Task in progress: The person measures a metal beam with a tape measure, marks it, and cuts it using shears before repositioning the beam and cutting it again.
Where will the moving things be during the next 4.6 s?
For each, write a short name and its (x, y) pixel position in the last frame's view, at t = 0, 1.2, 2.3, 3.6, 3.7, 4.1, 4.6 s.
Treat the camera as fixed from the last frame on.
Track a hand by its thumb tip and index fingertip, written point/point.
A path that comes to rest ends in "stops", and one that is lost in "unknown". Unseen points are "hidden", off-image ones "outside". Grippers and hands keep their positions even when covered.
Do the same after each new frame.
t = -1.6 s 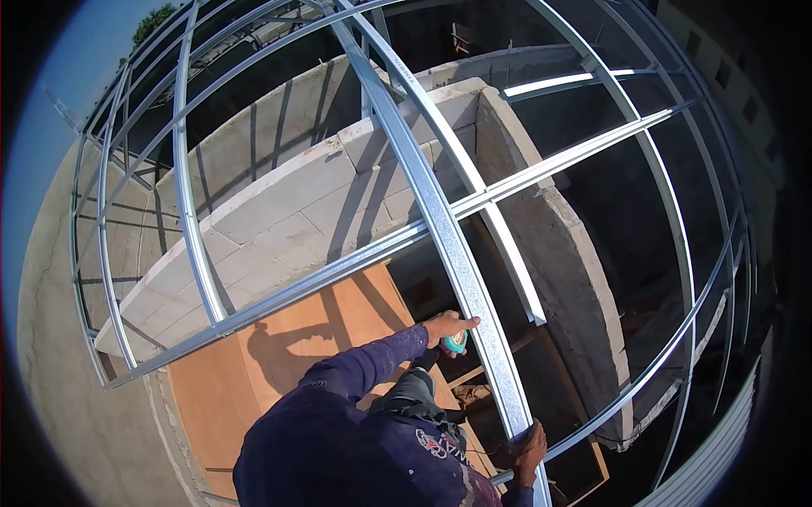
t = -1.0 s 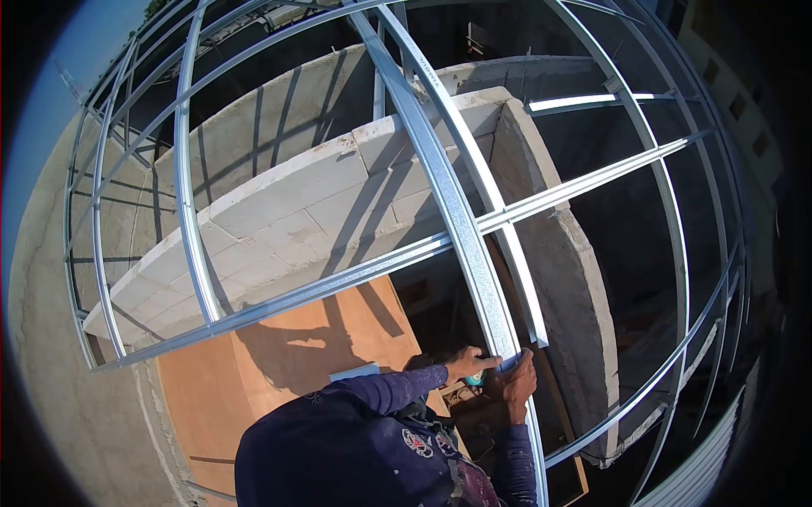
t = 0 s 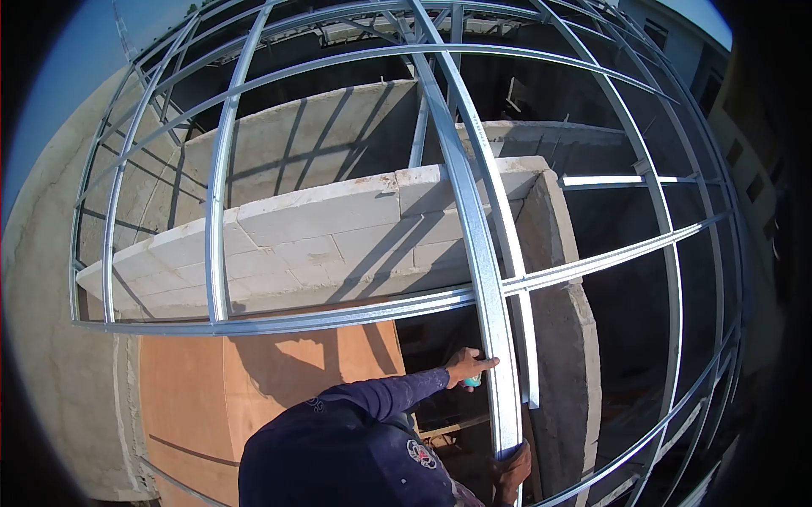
teal and pink tape measure with yellow blade: (472, 380) (478, 352) (459, 418) (500, 474) (502, 471) (527, 435) (538, 432)
long galvanized metal beam: (488, 285) (499, 294) (514, 504) outside stops
left hand: (499, 362)/(478, 366) (510, 336)/(490, 344) (454, 434)/(477, 419) (496, 481)/(503, 473) (495, 478)/(505, 472) (519, 448)/(526, 444) (523, 443)/(534, 443)
right hand: (487, 461)/(524, 441) (493, 406)/(531, 386) (501, 481)/(531, 485) outside outside outside outside

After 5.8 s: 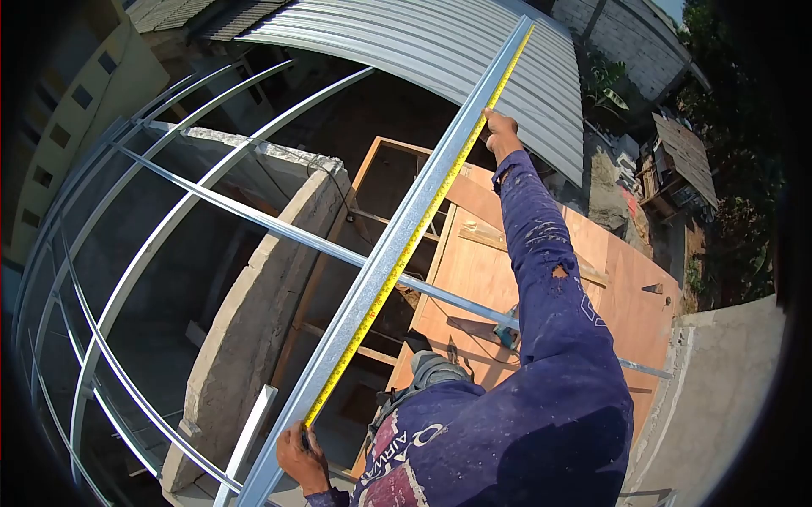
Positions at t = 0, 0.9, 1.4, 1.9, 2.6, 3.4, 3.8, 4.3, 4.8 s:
teal and pink tape measure with yellow blade: (304, 437) (325, 422) (284, 451) (263, 506) outside outside outside stops
long galvanized metal beam: (336, 336) (336, 336) (297, 413) (271, 463) (264, 478) (288, 428) (289, 422) (262, 478) (258, 484)
left hand: (309, 431)/(299, 425) (329, 415)/(318, 409) (289, 444)/(274, 443) (268, 501)/(256, 498) outside/(243, 506) outside/(241, 504) outside/(242, 505) outside/(240, 503) outside
right hand: (483, 108)/(482, 111) (488, 106)/(489, 111) (442, 150)/(450, 136) (315, 377)/(281, 365) (321, 433)/(276, 420) (290, 428)/(279, 421) (284, 440)/(278, 430) (291, 448)/(260, 444) (303, 417)/(271, 416)

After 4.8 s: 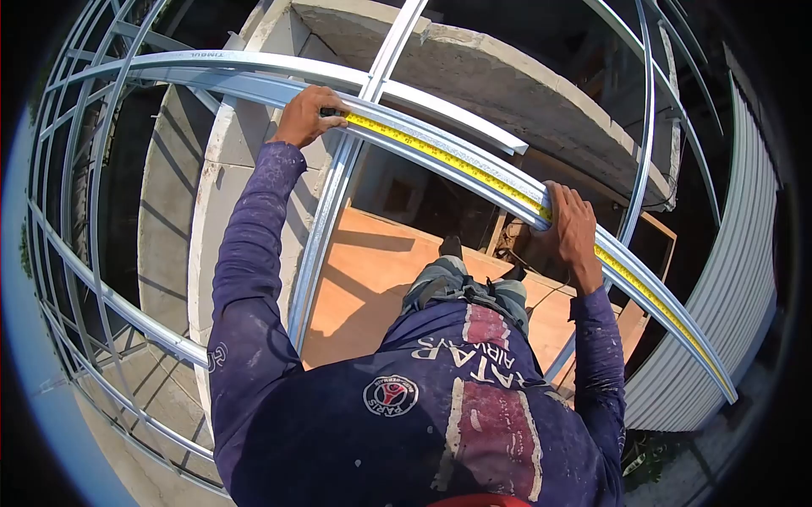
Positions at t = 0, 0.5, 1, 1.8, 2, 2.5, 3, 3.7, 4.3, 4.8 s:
teal and pink tape measure with yellow blade: (330, 113) (341, 114) (334, 111) (297, 103) (301, 106) (304, 108) (289, 102) (261, 93) (291, 98) (355, 115)
long galvanized metal beam: (412, 137) (414, 138) (411, 136) (389, 127) (389, 130) (387, 130) (380, 129) (366, 122) (377, 128) (397, 134)
left hand: (341, 123)/(344, 108) (352, 125)/(354, 110) (345, 123)/(347, 108) (307, 115)/(309, 101) (309, 114)/(312, 101) (310, 115)/(316, 102) (299, 113)/(301, 98) (270, 103)/(270, 93) (299, 110)/(300, 97) (361, 124)/(361, 112)
right hand: (547, 221)/(551, 183) (577, 251)/(586, 211) (584, 257)/(594, 218) (583, 256)/(592, 214) (578, 250)/(586, 211) (567, 247)/(574, 209) (568, 246)/(575, 208) (471, 168)/(464, 141) (523, 215)/(529, 178) (583, 246)/(594, 209)

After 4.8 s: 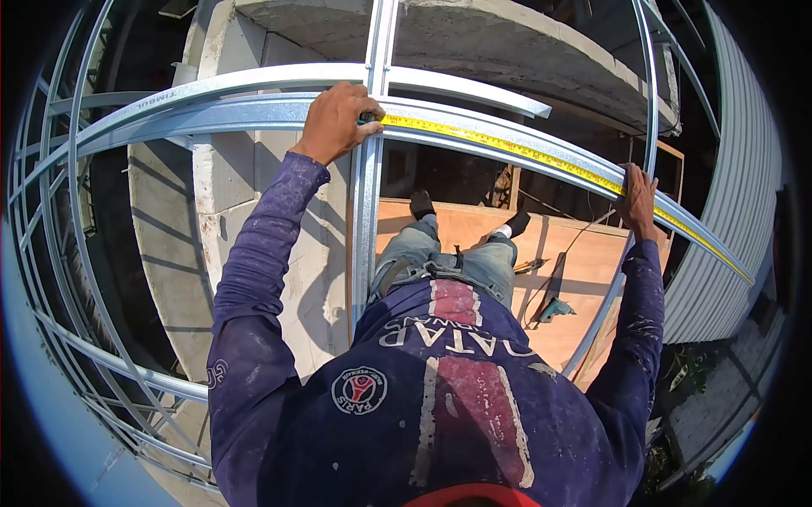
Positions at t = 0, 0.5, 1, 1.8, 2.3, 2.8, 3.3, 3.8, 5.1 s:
teal and pink tape measure with yellow blade: (368, 118) (406, 119) (403, 122) (400, 117) (399, 116) (399, 115) (398, 113) (414, 118) (417, 114)
long galvanized metal beam: (406, 119) (430, 121) (481, 130) (473, 121) (545, 47) (590, 5) (442, 117) stops
metal shears with orange handles: (529, 265) (529, 265) (529, 265) (529, 265) (529, 265) (528, 265) (567, 258) (465, 207) (478, 216)
left hand: (378, 127)/(375, 113) (418, 127)/(411, 116) (414, 124)/(409, 117) (408, 118)/(407, 110) unknown
right hand: (620, 200)/(626, 163) (632, 193)/(634, 163) (619, 174)/(620, 160) (565, 238)/(584, 239) unknown

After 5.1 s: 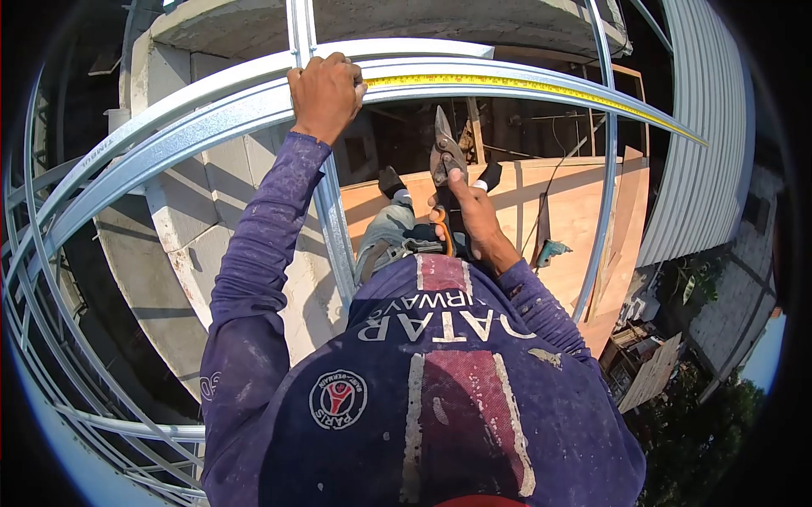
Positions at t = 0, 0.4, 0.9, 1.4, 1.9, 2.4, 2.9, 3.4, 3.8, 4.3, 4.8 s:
metal shears with orange handles: (447, 171) (451, 173) (453, 174) (463, 181) (442, 164) (373, 148) (370, 134) (362, 132) (360, 133) stops
right hand: (447, 174)/(435, 203) (447, 177)/(442, 204) (444, 183)/(441, 207) (451, 212)/(446, 198) (442, 204)/(442, 166) (363, 176)/(376, 147) (356, 152)/(372, 124) (349, 154)/(356, 148) (345, 153)/(352, 151) (343, 152)/(348, 153) (344, 154)/(353, 140)

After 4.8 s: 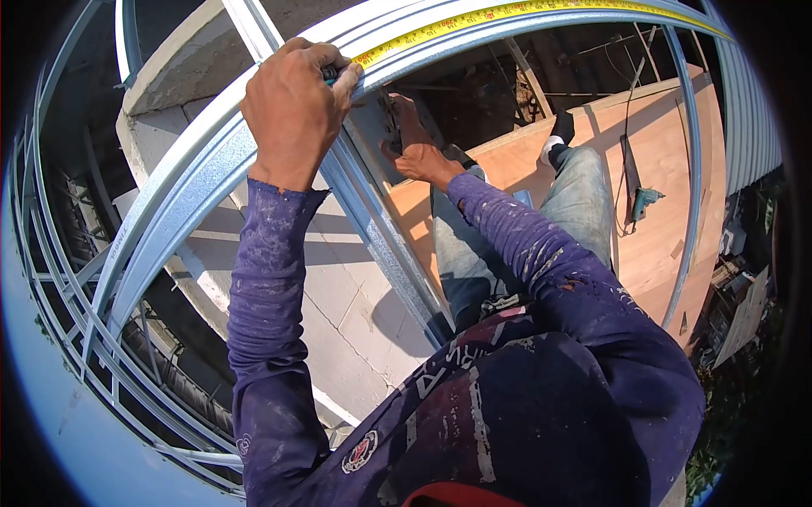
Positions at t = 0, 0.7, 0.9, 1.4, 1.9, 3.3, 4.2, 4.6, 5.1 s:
teal and pink tape measure with yellow blade: (331, 75) (370, 103) (404, 104) (441, 167) (379, 237) (367, 270) (315, 370) (293, 411) (311, 425)
long galvanized metal beam: (362, 52) (346, 76) stops
metal shears with orange handles: (391, 125) (396, 121) (397, 119) (402, 115) (397, 127) (399, 132) (404, 128) (399, 133) (425, 117)
left hand: (356, 71)/(332, 63) (422, 118)/(393, 97) (450, 105)/(427, 90) (469, 163)/(443, 104) (395, 227)/(381, 180) (405, 265)/(366, 214) (332, 355)/(297, 327) (287, 404)/(277, 393) (307, 413)/(297, 407)
right hand: (388, 151)/(395, 131) (396, 163)/(396, 125) (397, 163)/(397, 120) (402, 167)/(404, 120) (397, 152)/(401, 102) (396, 162)/(407, 120) (398, 145)/(397, 102) (392, 145)/(395, 102) (418, 138)/(416, 117)

